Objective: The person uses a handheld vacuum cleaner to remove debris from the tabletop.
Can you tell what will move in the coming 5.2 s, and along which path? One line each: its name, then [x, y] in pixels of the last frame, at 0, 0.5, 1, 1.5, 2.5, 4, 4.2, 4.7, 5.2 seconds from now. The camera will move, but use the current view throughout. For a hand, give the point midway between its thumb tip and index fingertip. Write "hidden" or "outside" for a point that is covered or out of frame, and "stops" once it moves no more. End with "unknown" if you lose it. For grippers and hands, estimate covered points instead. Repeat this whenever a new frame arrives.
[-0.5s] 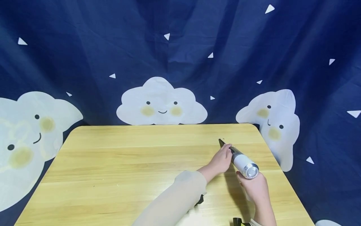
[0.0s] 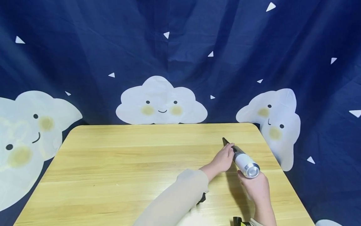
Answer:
white handheld vacuum cleaner: [243, 161] [243, 161] [248, 166] [253, 168] [253, 167] [264, 172] [263, 172] [261, 173] [257, 171]
left hand: [234, 145] [235, 146] [239, 152] [242, 155] [243, 152] [252, 159] [251, 159] [247, 160] [243, 159]
right hand: [242, 173] [243, 173] [249, 179] [253, 183] [254, 181] [266, 187] [265, 189] [263, 186] [258, 186]

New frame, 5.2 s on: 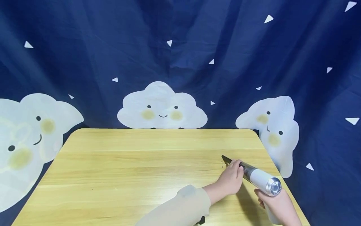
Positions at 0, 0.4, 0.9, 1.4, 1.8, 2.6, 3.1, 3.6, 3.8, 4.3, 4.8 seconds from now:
white handheld vacuum cleaner: [256, 176] [259, 179] [264, 185] [261, 185] [247, 174] [225, 155] [222, 154] [218, 155] [216, 155] [210, 161] [213, 167]
left hand: [243, 164] [245, 167] [249, 174] [245, 172] [232, 161] [214, 145] [210, 144] [206, 145] [202, 146] [195, 153] [197, 161]
right hand: [258, 191] [262, 195] [268, 204] [263, 201] [246, 187] [225, 168] [221, 166] [218, 166] [216, 167] [211, 173] [215, 179]

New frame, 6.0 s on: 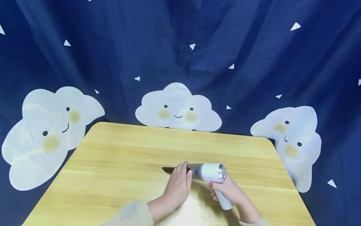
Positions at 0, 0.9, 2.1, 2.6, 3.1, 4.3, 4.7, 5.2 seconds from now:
white handheld vacuum cleaner: [205, 172] [178, 173] [158, 173] [150, 173] [150, 172] [179, 162] [187, 161] [192, 160]
left hand: [189, 167] [161, 169] [142, 168] [134, 168] [134, 168] [164, 158] [172, 156] [177, 154]
right hand: [207, 182] [179, 184] [157, 184] [150, 184] [150, 184] [178, 175] [187, 174] [191, 173]

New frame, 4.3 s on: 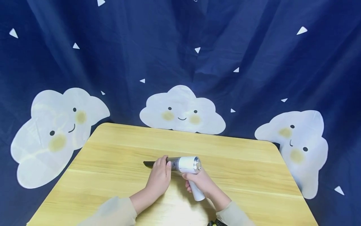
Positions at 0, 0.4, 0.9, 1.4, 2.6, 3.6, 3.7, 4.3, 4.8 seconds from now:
white handheld vacuum cleaner: [182, 164] [190, 164] [195, 162] [198, 160] [201, 153] stops
left hand: [168, 159] [176, 158] [181, 156] [183, 154] [186, 150] stops
right hand: [182, 177] [190, 176] [194, 175] [197, 173] [203, 161] [206, 162] [206, 162] [207, 163] [211, 162]

